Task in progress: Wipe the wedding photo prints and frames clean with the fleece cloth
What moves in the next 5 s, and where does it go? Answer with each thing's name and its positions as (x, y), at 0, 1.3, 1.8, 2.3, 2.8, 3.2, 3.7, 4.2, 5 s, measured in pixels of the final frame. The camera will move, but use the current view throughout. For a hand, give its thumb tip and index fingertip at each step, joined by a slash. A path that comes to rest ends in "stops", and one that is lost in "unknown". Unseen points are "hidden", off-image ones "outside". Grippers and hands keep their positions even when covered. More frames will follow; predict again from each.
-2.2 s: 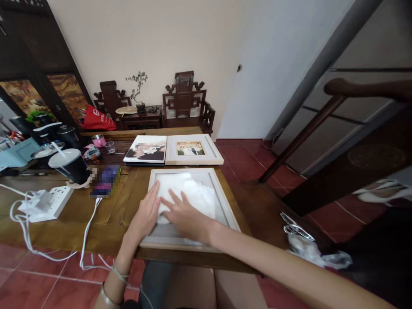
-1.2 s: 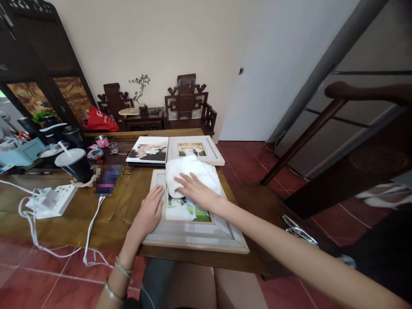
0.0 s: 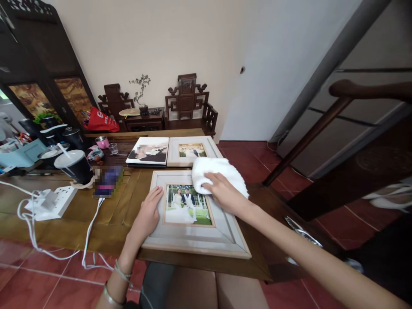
white fleece cloth: (219, 179) (229, 221) (212, 186) (223, 215) (193, 219) (242, 219) (179, 172) (227, 178) (211, 178)
right hand: (220, 192)/(203, 189) (230, 256)/(205, 241) (213, 203)/(194, 197) (223, 239)/(203, 231) (184, 251)/(172, 244) (241, 243)/(221, 238) (182, 186)/(169, 187) (230, 194)/(212, 194) (208, 193)/(194, 188)

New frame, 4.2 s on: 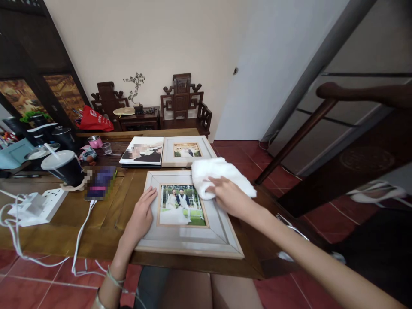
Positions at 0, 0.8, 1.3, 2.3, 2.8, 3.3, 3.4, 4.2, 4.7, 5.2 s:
white fleece cloth: (221, 178) (205, 178) (218, 227) (212, 215) (204, 183) (204, 209) (201, 189) (208, 227) (178, 187) (220, 234)
left hand: (150, 204)/(160, 192) (150, 205)/(161, 192) (150, 205)/(161, 192) (150, 206)/(160, 192) (150, 206)/(161, 191) (153, 204)/(161, 191) (153, 204)/(162, 192) (157, 203)/(163, 191) (152, 201)/(151, 182) (159, 202)/(159, 189)
right hand: (223, 194)/(207, 195) (203, 193)/(189, 189) (233, 255)/(202, 250) (220, 241)/(193, 233) (207, 202)/(187, 198) (207, 232)/(184, 227) (200, 207)/(182, 202) (201, 257)/(181, 250) (170, 199)/(155, 194) (211, 271)/(190, 264)

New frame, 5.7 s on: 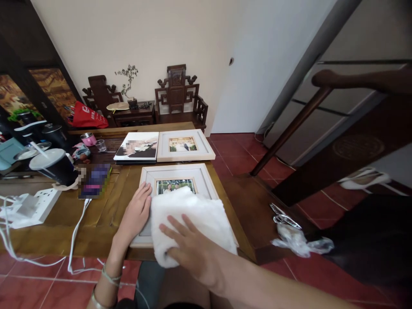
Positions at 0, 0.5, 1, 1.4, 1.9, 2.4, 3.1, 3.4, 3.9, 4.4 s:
white fleece cloth: (191, 225) (222, 188) (169, 171) (203, 167) (218, 220) (205, 187) (185, 177) (182, 192) (184, 179) (193, 214)
right hand: (176, 260)/(170, 258) (226, 209)/(204, 204) (159, 182)/(153, 184) (199, 176)/(189, 182) (218, 245)/(193, 240) (204, 204)/(186, 201) (180, 192)/(166, 187) (176, 217)/(163, 212) (176, 198)/(165, 195) (188, 246)/(171, 238)

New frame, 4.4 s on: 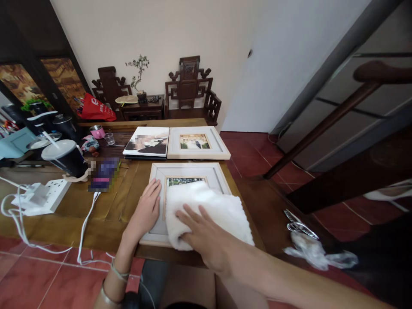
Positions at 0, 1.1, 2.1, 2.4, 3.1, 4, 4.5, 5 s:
white fleece cloth: (206, 215) (213, 183) (221, 184) (233, 204) (229, 182) (254, 234) (201, 230) (219, 232)
right hand: (200, 250)/(181, 239) (207, 204)/(189, 199) (223, 203)/(204, 203) (248, 227)/(229, 234) (240, 204)/(218, 202) (268, 266)/(233, 256) (185, 259)/(176, 257) (195, 263)/(185, 256)

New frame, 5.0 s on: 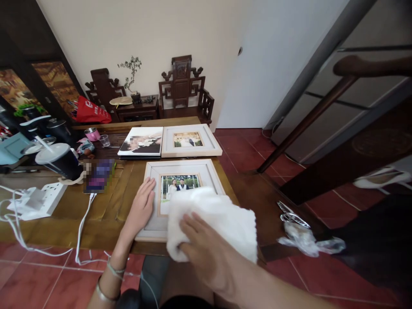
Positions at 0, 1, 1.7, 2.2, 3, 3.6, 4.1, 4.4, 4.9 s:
white fleece cloth: (210, 225) (210, 163) (219, 163) (184, 164) (178, 178) (173, 190) (180, 221) (175, 229) (177, 234)
left hand: (154, 191)/(158, 181) (159, 197)/(161, 184) (158, 196)/(161, 184) (158, 197)/(162, 184) (156, 194)/(156, 178) (140, 185)/(146, 171) (153, 184)/(156, 178) stops
right hand: (188, 255)/(179, 250) (211, 174)/(198, 172) (220, 172)/(208, 176) (179, 171)/(170, 173) unknown

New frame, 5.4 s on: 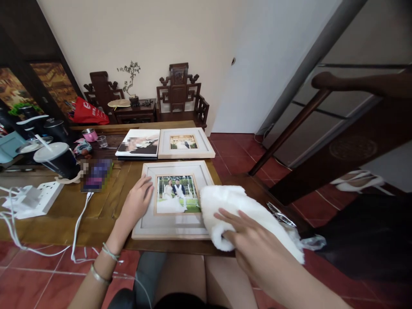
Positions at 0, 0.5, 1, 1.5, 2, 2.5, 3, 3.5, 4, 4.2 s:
white fleece cloth: (245, 221) (217, 183) (169, 164) (214, 167) (213, 181) (207, 174) (201, 167) (210, 224) (198, 169) (203, 195)
left hand: (153, 188)/(157, 185) (151, 190)/(156, 184) (146, 190)/(158, 183) (151, 189)/(157, 181) (154, 189)/(158, 181) stops
right hand: (241, 244)/(220, 241) (226, 198)/(209, 194) (163, 176)/(158, 178) (221, 175)/(210, 184) (223, 197)/(201, 189) unknown

